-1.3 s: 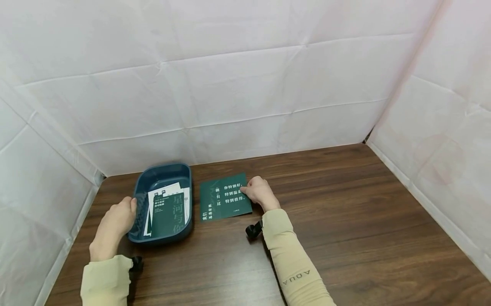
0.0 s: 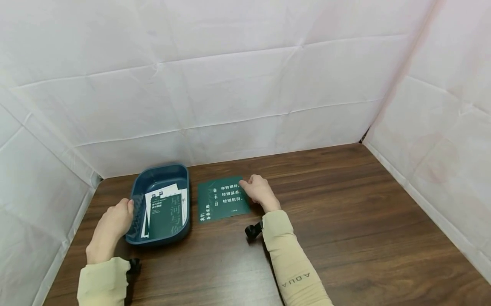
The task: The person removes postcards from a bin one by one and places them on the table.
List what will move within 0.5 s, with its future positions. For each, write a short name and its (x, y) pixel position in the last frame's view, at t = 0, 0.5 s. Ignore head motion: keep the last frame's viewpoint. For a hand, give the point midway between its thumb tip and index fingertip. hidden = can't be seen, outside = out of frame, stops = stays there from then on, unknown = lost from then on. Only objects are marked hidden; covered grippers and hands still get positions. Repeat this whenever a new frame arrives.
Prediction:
right hand: (246, 185) (233, 176)

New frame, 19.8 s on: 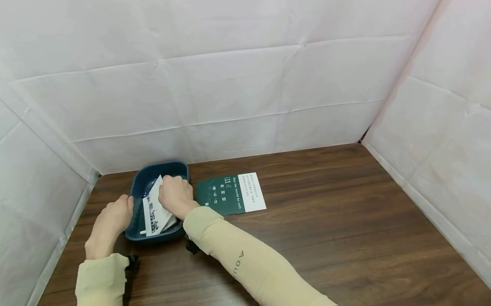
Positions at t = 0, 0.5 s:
right hand: (169, 188) (174, 180)

